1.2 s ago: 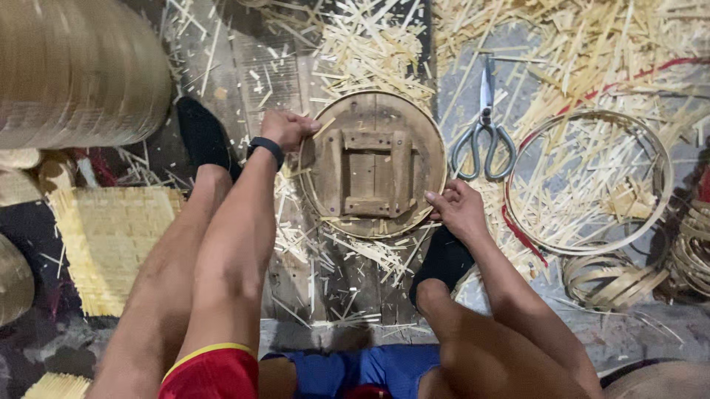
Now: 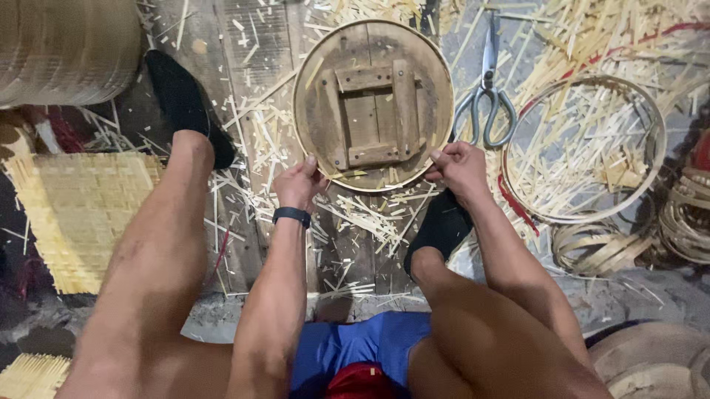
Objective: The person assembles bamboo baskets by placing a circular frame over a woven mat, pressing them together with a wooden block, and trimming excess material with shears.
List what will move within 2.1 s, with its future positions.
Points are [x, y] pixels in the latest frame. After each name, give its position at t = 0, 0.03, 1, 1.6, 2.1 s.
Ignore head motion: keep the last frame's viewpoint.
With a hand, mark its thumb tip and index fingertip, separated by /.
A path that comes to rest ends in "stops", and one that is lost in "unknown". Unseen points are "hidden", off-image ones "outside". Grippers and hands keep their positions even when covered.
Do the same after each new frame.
round woven bamboo tray: [374, 106] [375, 107] [367, 66] [318, 87] [351, 110]
round wooden pressing block with handle frame: [374, 105] [375, 106] [409, 106] [399, 136] hidden
left hand: [311, 156]/[312, 161] [310, 153]/[308, 156] [306, 85]/[296, 53] [200, 36]/[217, 74] [389, 123]/[380, 95]
right hand: [434, 151]/[440, 153] [438, 149]/[445, 149] [474, 93]/[434, 80] [453, 141]/[414, 134] [426, 185]/[428, 193]

